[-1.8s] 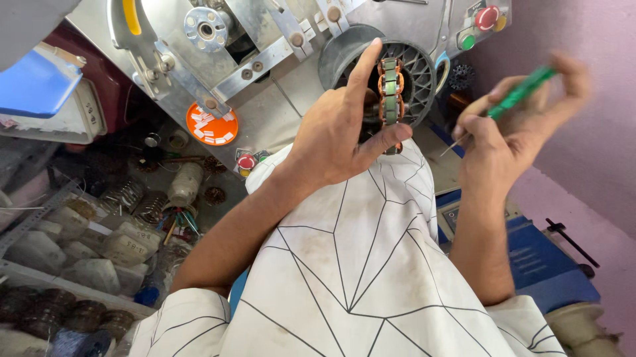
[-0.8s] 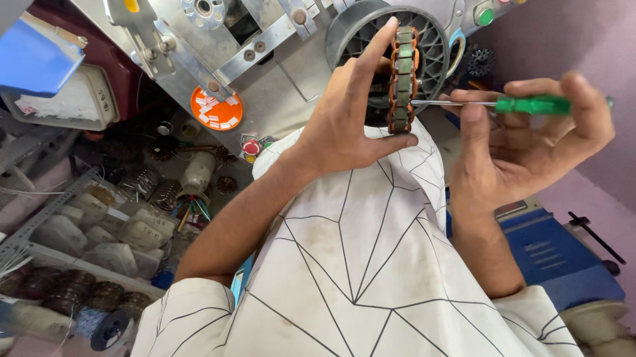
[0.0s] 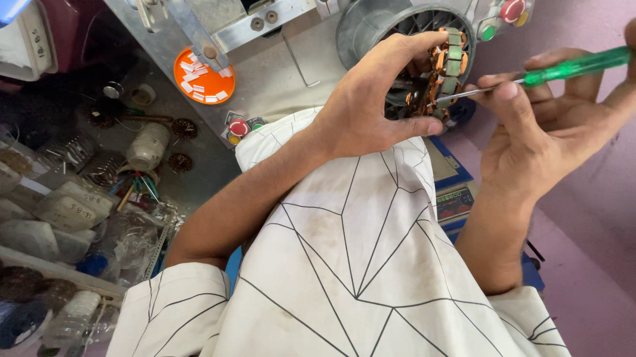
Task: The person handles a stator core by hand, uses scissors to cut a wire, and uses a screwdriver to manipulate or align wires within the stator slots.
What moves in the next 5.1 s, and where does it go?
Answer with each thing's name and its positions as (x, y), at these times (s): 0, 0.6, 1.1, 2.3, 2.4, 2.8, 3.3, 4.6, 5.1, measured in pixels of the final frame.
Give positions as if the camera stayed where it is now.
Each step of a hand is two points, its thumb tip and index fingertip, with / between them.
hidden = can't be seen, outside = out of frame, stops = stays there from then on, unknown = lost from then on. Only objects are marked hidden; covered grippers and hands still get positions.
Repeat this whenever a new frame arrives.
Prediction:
green-handled screwdriver: (537, 77) (535, 68) (534, 95) (525, 94) (530, 104) (548, 104) (544, 119) (453, 115) (497, 106)
left hand: (441, 134)/(446, 34) (436, 99)/(453, 53) (437, 104)/(458, 64) (432, 96)/(441, 89) (431, 94)/(438, 92) (427, 87)/(436, 90) (440, 80)/(436, 54) (420, 129)/(457, 49) (428, 140)/(466, 20)
right hand: (506, 87)/(626, 54) (506, 81)/(627, 35) (500, 90)/(623, 87) (494, 94)/(610, 60) (494, 103)/outside (516, 97)/outside (516, 111)/(633, 138) (439, 91)/(440, 94) (483, 92)/(522, 81)

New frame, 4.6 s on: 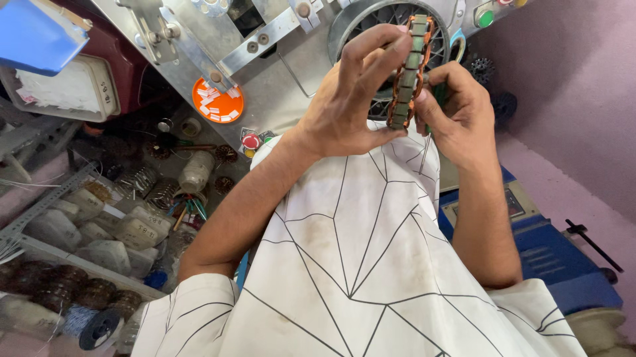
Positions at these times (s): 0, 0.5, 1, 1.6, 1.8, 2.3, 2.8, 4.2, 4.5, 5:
copper-wound stator core: (410, 72) (406, 68) (405, 65) (406, 61) (408, 60) (411, 58) (408, 54) (408, 66) (407, 64) (402, 59)
green-handled screwdriver: (435, 107) (477, 93) (503, 71) (486, 63) (505, 68) (485, 66) (497, 62) (469, 67) (480, 77) (473, 51)
left hand: (403, 125)/(401, 45) (409, 135)/(410, 17) (408, 131)/(412, 21) (413, 120)/(408, 25) (400, 110)/(409, 28) (407, 111)/(410, 29) (402, 107)/(397, 24) (403, 109)/(397, 42) (401, 111)/(396, 44) (399, 111)/(391, 46)
right hand: (417, 86)/(421, 88) (459, 81)/(498, 64) (477, 78)/(571, 50) (467, 70)/(547, 26) (488, 74)/(581, 46) (470, 70)/(539, 44) (475, 67)/(545, 41) (454, 67)/(524, 25) (454, 78)/(547, 57) (452, 58)/(589, 28)

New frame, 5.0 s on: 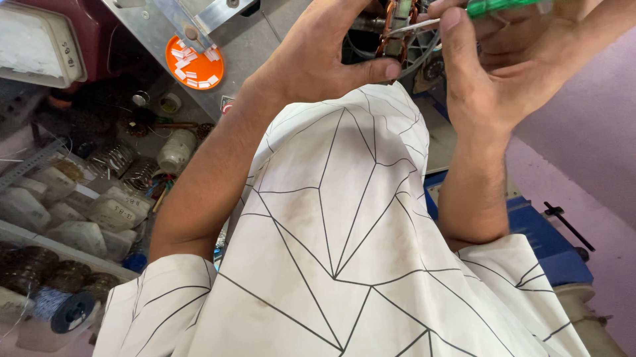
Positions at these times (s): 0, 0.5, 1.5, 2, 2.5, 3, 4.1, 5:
copper-wound stator core: (399, 22) (391, 28) (385, 33) (404, 18) (408, 14) (400, 12) (461, 18) (421, 26)
green-handled screwdriver: (477, 9) (447, 36) (570, 18) (518, 55) (524, 71) (524, 61) (516, 66) (467, 46)
left hand: (393, 80)/(387, 6) (386, 79)/(379, 19) (371, 24)/(379, 16) (398, 90)/outside (407, 91)/outside (398, 84)/outside outside (379, 60)/(381, 49)
right hand: (452, 21)/outside (421, 28)/outside (519, 47)/outside (502, 56)/(598, 38) (489, 70)/(618, 86) (484, 59)/(599, 57) (500, 32)/(510, 17) (423, 28)/outside

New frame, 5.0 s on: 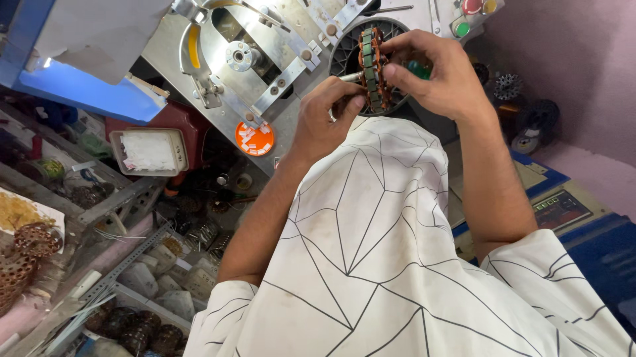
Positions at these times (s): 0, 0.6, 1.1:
green-handled screwdriver: (417, 71) (473, 75) (461, 67)
left hand: (362, 99)/(361, 91) (359, 99)/(358, 93) (388, 90)/(384, 78)
right hand: (379, 70)/(379, 48) (436, 62)/(448, 51) (440, 59)/(445, 59)

